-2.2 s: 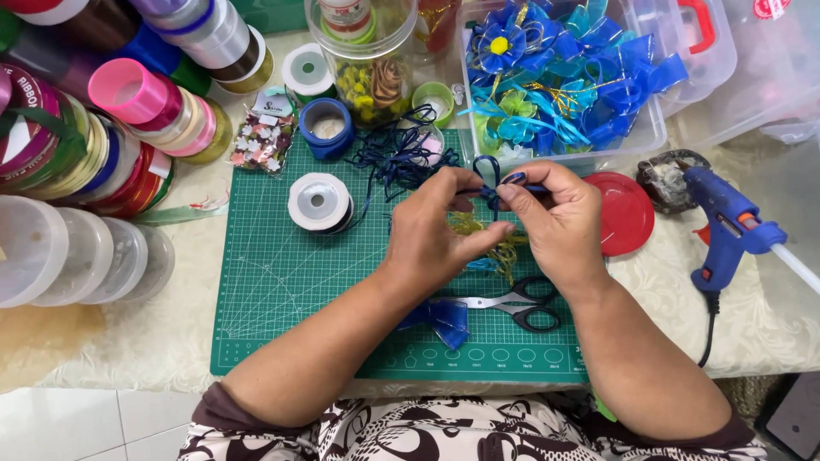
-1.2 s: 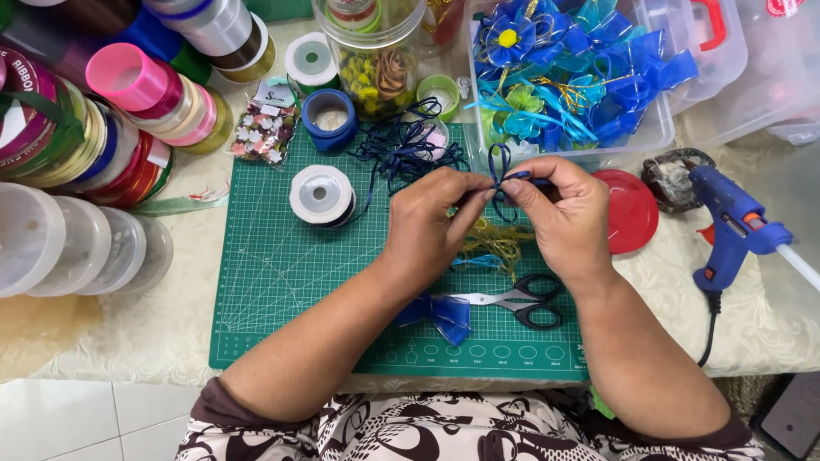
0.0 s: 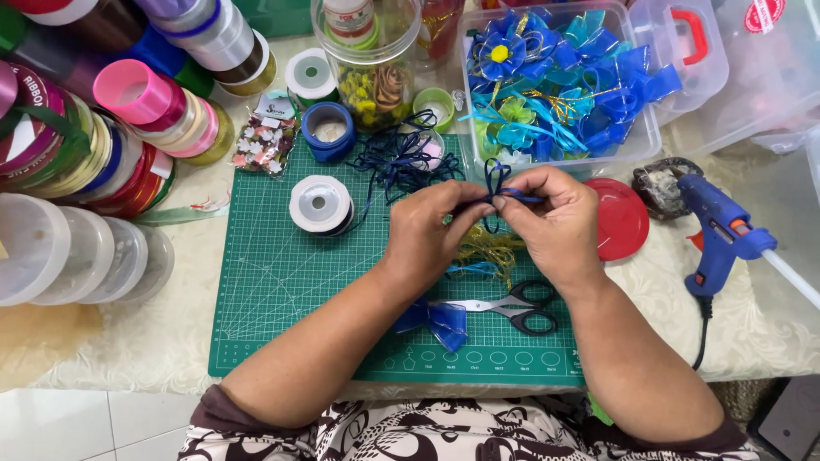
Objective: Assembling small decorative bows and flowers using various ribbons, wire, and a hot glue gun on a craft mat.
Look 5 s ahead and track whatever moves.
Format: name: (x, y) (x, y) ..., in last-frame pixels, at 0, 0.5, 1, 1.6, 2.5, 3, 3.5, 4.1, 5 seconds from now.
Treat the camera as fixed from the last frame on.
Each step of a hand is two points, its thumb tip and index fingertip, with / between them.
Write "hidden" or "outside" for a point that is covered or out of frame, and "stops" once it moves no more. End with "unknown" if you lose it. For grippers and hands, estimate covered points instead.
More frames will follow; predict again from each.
thin navy ribbon bow: (493, 195) (500, 193) (504, 202) (513, 227) (520, 268) (524, 276) (527, 281) stops
blue hot glue gun: (720, 220) (720, 220) (720, 220) (720, 220) (716, 222) (705, 339) (650, 334) stops
left hand: (490, 204)/(487, 189) (490, 197)/(495, 187) (492, 202)/(499, 193) (500, 226)/(500, 229) (504, 272)/(506, 271) (512, 275)/(512, 275) (508, 296)/(517, 282) (516, 288)/(517, 284) (515, 287)/(517, 283)
right hand: (498, 198)/(508, 189) (500, 200)/(513, 193) (502, 203)/(507, 211) (518, 247)/(516, 263) (689, 240)/(701, 224) (693, 367)/(658, 358) (635, 351)/(622, 336) stops

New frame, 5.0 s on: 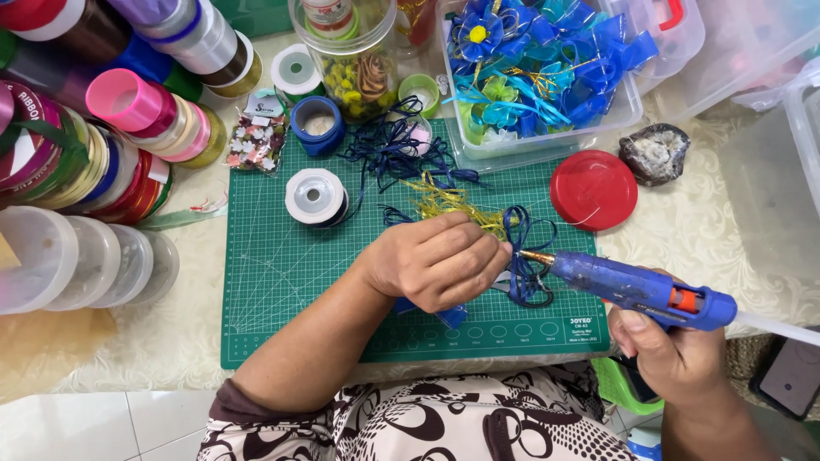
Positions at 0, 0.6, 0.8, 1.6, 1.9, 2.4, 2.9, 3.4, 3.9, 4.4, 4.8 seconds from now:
thin navy ribbon bow: (516, 250) (494, 209) (469, 176) (437, 139) (429, 131) (460, 173) (478, 166) stops
blue organza bow: (438, 314) (438, 314) (438, 314) (438, 314) (405, 298) (466, 177) (454, 152) (476, 141) (467, 145) (465, 149) (463, 151)
blue hot glue gun: (638, 291) (721, 218) (710, 185) stops
left hand: (505, 255)/(507, 251) (483, 220)/(479, 209) (460, 184)/(453, 185) (429, 147)/(428, 148) (424, 142)/(423, 143) (462, 191)/(454, 188) (484, 189)/(478, 188) (480, 175)/(476, 170) (471, 172)/(469, 170) (470, 171)/(468, 173) (470, 172)/(468, 178)
right hand: (627, 311)/(613, 301) (696, 227)/(706, 223) (694, 197)/(713, 196) (512, 334)/(508, 289) (442, 306)/(440, 266) (489, 161)/(490, 149) (484, 151)/(489, 130) (489, 156)/(500, 141) (484, 161)/(492, 143) (482, 162)/(486, 147) (482, 164)/(481, 148)

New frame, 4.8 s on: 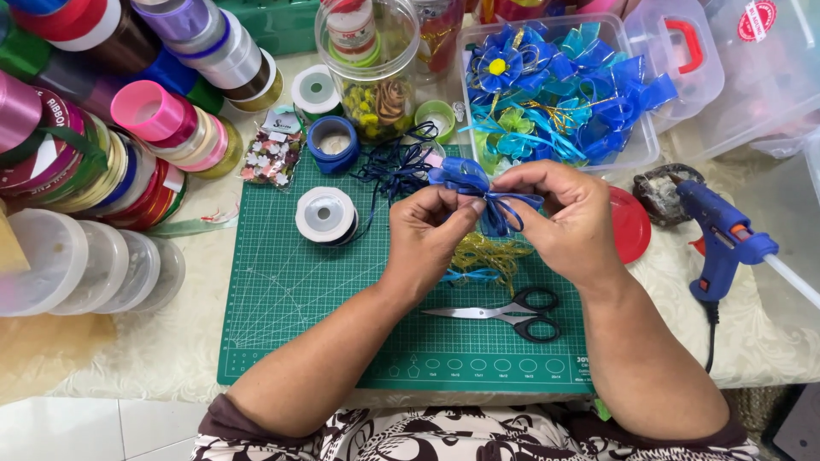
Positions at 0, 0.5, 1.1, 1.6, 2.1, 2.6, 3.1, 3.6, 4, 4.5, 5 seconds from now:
thin navy ribbon bow: (495, 200) (487, 196) (491, 198) (483, 210) (477, 222) (422, 159) (425, 174) hidden hidden hidden hidden
blue organza bow: (478, 190) (474, 187) (480, 185) (474, 210) (466, 213) (417, 158) (421, 172) (443, 164) stops
thin gold ribbon bow: hidden hidden hidden hidden hidden hidden (477, 207) (479, 172) (473, 187) (482, 195) (477, 193)
left hand: (481, 204)/(479, 209) (478, 203)/(473, 209) (483, 208)/(483, 208) (457, 189)/(443, 139) (468, 218)/(464, 157) (409, 150)/(384, 112) (414, 164)/(400, 129) (457, 184)/(427, 121) (466, 189)/(431, 127) (473, 205)/(448, 134) (470, 197)/(442, 133)
right hand: (494, 199)/(495, 183) (479, 220)/(498, 158) (495, 198)/(506, 160) (488, 217)/(491, 175) (481, 219)/(482, 183) (473, 227)/(467, 206) (510, 231)/(500, 203) (500, 202)/(510, 166) (493, 196)/(492, 168) (497, 184)/(505, 155) (490, 191)/(494, 181)

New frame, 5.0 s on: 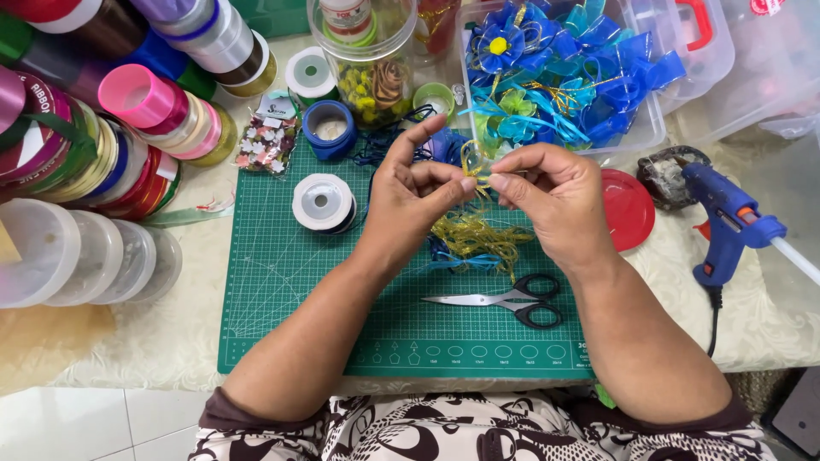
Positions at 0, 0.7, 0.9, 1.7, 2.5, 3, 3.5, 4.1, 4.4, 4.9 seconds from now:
thin gold ribbon bow: (478, 178) (468, 176) (469, 175) (472, 168) (462, 174) (478, 166) (482, 168) (463, 158) (467, 164) (479, 172)
left hand: (470, 183)/(442, 116) (461, 178)/(421, 100) (461, 179)/(428, 106) (470, 177)/(448, 133) (456, 174)/(448, 139) (476, 183)/(456, 155) (472, 177)/(472, 163) (460, 165)/(469, 163) (468, 171)/(474, 167) (469, 176)/(479, 175)
right hand: (491, 176)/(495, 166) (490, 177)/(493, 170) (491, 173)/(493, 168) (470, 188)/(470, 190) (486, 175)/(484, 165) (488, 166)/(491, 167) (490, 168)/(494, 166) (455, 203)/(476, 162) (475, 179)/(477, 166) (492, 169)/(491, 169)

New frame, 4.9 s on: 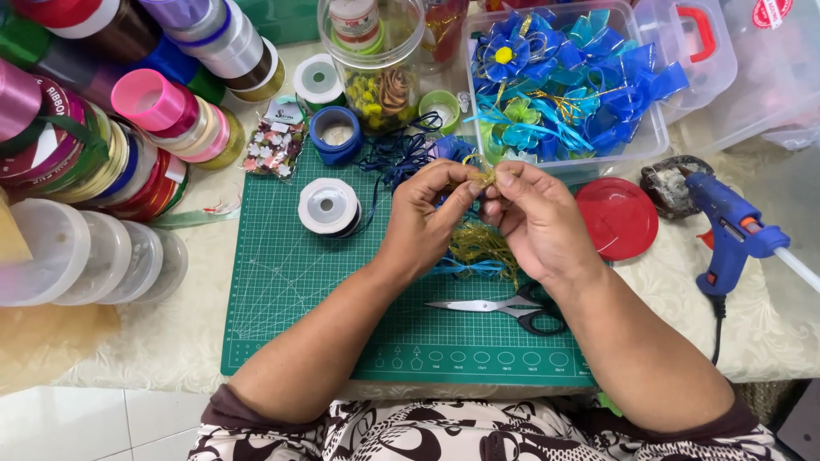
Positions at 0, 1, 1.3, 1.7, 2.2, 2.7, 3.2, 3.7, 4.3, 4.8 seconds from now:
thin gold ribbon bow: (484, 177) (483, 174) (490, 185) (489, 184) (467, 167) (493, 189) (464, 165) (466, 167) (465, 165) (489, 188)
left hand: (474, 181)/(484, 180) (474, 179)/(477, 183) (484, 192)/(481, 195) (481, 186)/(480, 190) (463, 169)/(462, 175) (485, 190)/(483, 196) (458, 168)/(460, 173) (461, 169)/(462, 172) (459, 165)/(463, 172) (480, 189)/(479, 193)
right hand: (497, 174)/(496, 174) (490, 181)/(490, 181) (487, 181)/(492, 174) (504, 169)/(496, 164) (487, 186)/(489, 186) (517, 160)/(511, 173) (524, 158)/(516, 145) (488, 184)/(491, 181) (490, 188)/(493, 159) (520, 167)/(515, 160)

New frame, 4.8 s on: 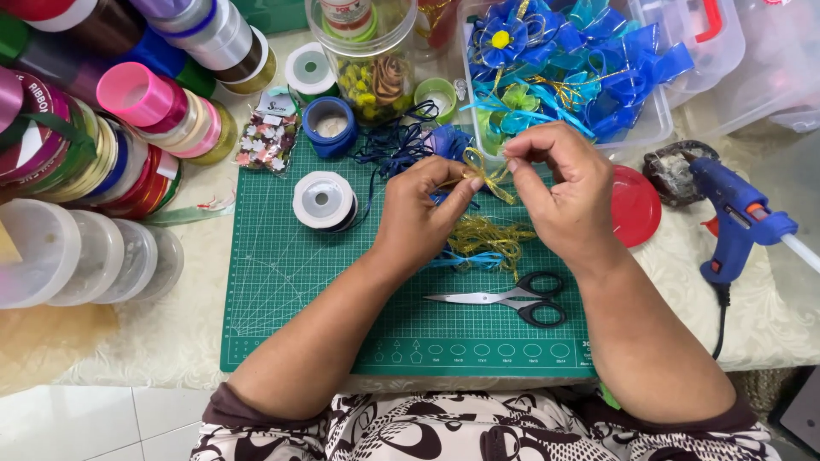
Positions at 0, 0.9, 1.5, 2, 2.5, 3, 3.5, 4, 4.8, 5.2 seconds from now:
thin gold ribbon bow: (486, 178) (483, 178) (490, 175) (482, 179) (481, 182) (481, 217) (477, 212) (477, 171) (472, 184) (477, 183)
left hand: (476, 179)/(476, 183) (477, 182)/(475, 187) (475, 173)/(479, 178) (470, 180)/(472, 187) (472, 182)/(474, 190) (482, 207)/(476, 215) (478, 206)/(474, 215) (472, 198)/(473, 163) (479, 186)/(473, 172) (471, 179)/(461, 146)
right hand: (517, 155)/(512, 148) (496, 169)/(489, 159) (515, 171)/(521, 169) (511, 174)/(502, 170) (492, 177)/(494, 166) (473, 217)/(465, 181) (476, 216)/(477, 196) (494, 174)/(497, 180) (495, 180)/(488, 160) (505, 168)/(511, 140)

